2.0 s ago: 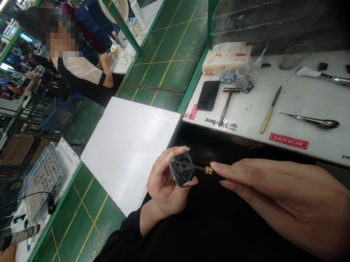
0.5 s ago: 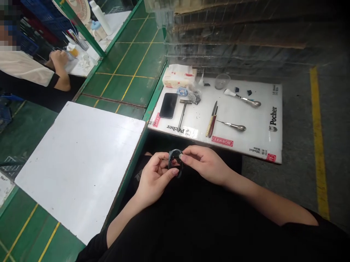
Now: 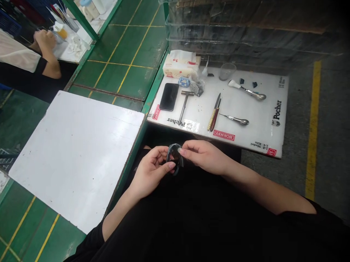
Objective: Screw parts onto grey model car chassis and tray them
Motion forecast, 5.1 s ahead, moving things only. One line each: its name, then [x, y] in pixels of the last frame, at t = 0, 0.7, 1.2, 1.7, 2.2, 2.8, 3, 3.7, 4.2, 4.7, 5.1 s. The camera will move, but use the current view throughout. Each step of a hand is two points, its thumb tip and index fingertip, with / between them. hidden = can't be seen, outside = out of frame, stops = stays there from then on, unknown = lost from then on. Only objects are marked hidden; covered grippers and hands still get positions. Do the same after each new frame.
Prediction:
grey model car body: [174, 159] [174, 161] [177, 163] [180, 167] [178, 168] [174, 167] [173, 163] [173, 159] [172, 157] [171, 159] [174, 161]
left hand: [178, 161]/[174, 153] [174, 157]/[172, 152] [180, 164]/[172, 157] [184, 170]/[176, 162] [181, 170]/[175, 162] [174, 163]/[173, 157] [174, 162]/[171, 156] [177, 166]/[171, 154] [174, 157]/[168, 152] stops
right hand: [172, 152]/[185, 160] [176, 164]/[180, 164] [176, 167]/[183, 169] [177, 171]/[184, 174] [179, 163]/[177, 162] [177, 163]/[177, 160] [175, 162]/[177, 159] [174, 162]/[181, 162] [174, 166]/[184, 164] [175, 164]/[185, 165] [175, 160]/[182, 161]

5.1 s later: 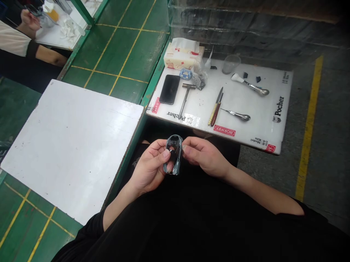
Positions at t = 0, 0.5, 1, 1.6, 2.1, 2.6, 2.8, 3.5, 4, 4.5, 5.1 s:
grey model car body: [173, 154] [173, 155] [177, 153] [173, 152] [179, 154] [180, 153] [181, 153] [180, 147] [180, 152] stops
left hand: [173, 149]/[170, 146] [176, 152]/[172, 147] [180, 159]/[174, 149] [176, 159]/[166, 154] [175, 150]/[175, 145] [177, 151]/[177, 148] [179, 153]/[179, 149] [174, 150]/[173, 141] [176, 149]/[174, 147] [180, 159]/[176, 145] [174, 147]/[172, 140]
right hand: [175, 153]/[182, 155] [174, 157]/[179, 150] [183, 154]/[182, 155] [180, 157]/[180, 156] [183, 139]/[184, 147] [183, 140]/[185, 147] [182, 142]/[185, 148] [187, 141]/[189, 148] [185, 142]/[186, 151] [187, 139]/[188, 148] [187, 144]/[187, 152]

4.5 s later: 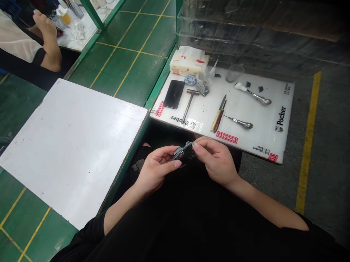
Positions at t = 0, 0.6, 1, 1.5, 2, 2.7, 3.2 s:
left hand: [184, 164]/[179, 149] [179, 152]/[176, 144] [185, 161]/[181, 151] [179, 161]/[174, 144] [178, 152]/[176, 147] [176, 155]/[170, 150] [179, 160]/[170, 149]
right hand: [192, 144]/[192, 153] [192, 149]/[191, 157] [195, 147]/[192, 154] [192, 147]/[190, 154] [192, 150]/[190, 156] [197, 145]/[194, 150] [185, 150]/[188, 155]

